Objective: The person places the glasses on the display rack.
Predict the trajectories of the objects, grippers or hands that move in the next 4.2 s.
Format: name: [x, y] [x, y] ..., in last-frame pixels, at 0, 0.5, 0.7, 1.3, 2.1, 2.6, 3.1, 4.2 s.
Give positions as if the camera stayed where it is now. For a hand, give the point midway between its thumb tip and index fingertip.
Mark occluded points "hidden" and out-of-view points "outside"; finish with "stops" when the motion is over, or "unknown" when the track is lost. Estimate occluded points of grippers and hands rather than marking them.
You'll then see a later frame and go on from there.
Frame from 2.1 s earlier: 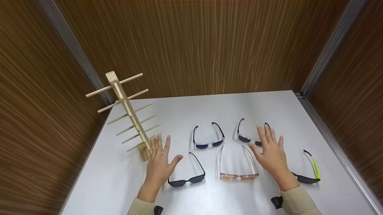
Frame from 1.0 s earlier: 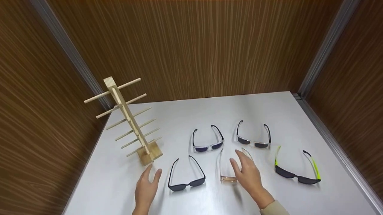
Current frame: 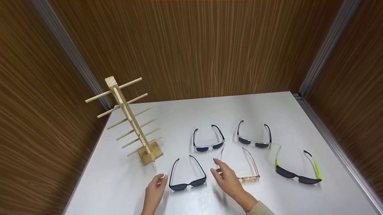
black sunglasses: [188, 185] [188, 185] [188, 185] [189, 185] [186, 184] [182, 181] [176, 179] [164, 176]
left hand: [169, 173] [172, 176] [173, 177] [176, 181] [173, 181] [169, 179] [163, 178] [151, 179]
right hand: [215, 162] [211, 168] [210, 169] [206, 173] [201, 174] [198, 169] [191, 167] [179, 159]

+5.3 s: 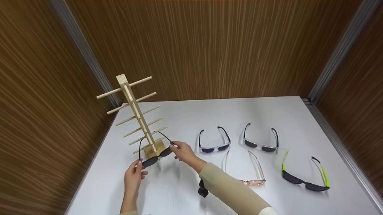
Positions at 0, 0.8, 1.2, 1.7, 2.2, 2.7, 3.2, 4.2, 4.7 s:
left hand: [145, 158] [145, 158] [144, 158] [144, 160] [143, 163] [143, 169] [150, 172] [173, 166] [184, 160]
right hand: [173, 143] [174, 143] [174, 145] [176, 147] [181, 147] [186, 150] [195, 152] [223, 152] [239, 152]

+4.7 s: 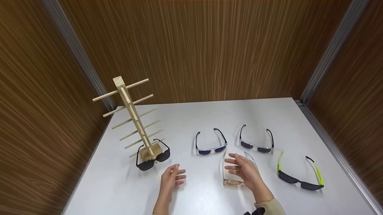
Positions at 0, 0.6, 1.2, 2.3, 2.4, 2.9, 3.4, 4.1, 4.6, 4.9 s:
pale pink translucent glasses: [240, 183] [240, 183] [240, 183] [243, 183] [243, 183] [242, 183] [242, 182] [240, 179] [238, 177] [236, 175]
left hand: [181, 163] [191, 162] [210, 167] [223, 176] [224, 176] [225, 177] [226, 177] [223, 173] [222, 171] [220, 169]
right hand: [236, 153] [256, 155] [275, 158] [265, 175] [264, 175] [262, 175] [261, 174] [260, 170] [259, 168] [257, 165]

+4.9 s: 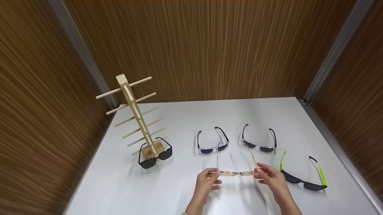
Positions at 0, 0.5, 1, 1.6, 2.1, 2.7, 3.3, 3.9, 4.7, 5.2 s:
pale pink translucent glasses: [238, 173] [230, 169] [220, 166] [209, 164] [199, 164] [192, 165] [183, 167] [171, 165] [158, 158] [156, 154]
left hand: [222, 168] [214, 164] [204, 163] [193, 163] [184, 163] [176, 166] [169, 171] [156, 171] [144, 161] [140, 158]
right hand: [259, 164] [250, 159] [240, 155] [228, 153] [218, 151] [209, 150] [201, 150] [188, 147] [178, 140] [172, 137]

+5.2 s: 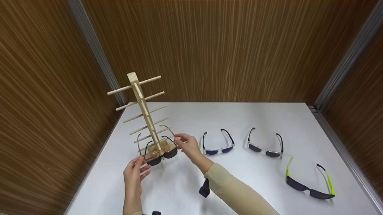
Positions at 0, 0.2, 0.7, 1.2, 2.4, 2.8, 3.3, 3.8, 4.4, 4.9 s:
left hand: [146, 155] [145, 153] [144, 152] [145, 152] [156, 162] [164, 164] [170, 166] [179, 167] [189, 167] [198, 164]
right hand: [178, 136] [177, 135] [176, 135] [177, 137] [189, 147] [194, 153] [200, 157] [205, 161] [220, 161] [231, 157]

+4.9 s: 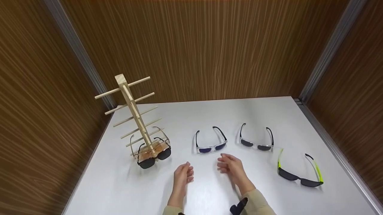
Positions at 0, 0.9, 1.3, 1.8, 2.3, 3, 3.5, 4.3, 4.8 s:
clear-framed sunglasses with blue lenses: [212, 148] [212, 148] [212, 148] [212, 148] [212, 148] [211, 149] [211, 152] [208, 156] [205, 159]
left hand: [193, 163] [200, 150] [201, 146] [203, 145] [202, 145] [200, 146] [199, 148] [196, 152] [192, 155]
right hand: [225, 154] [234, 143] [232, 140] [229, 141] [227, 141] [227, 141] [227, 143] [226, 148] [222, 149]

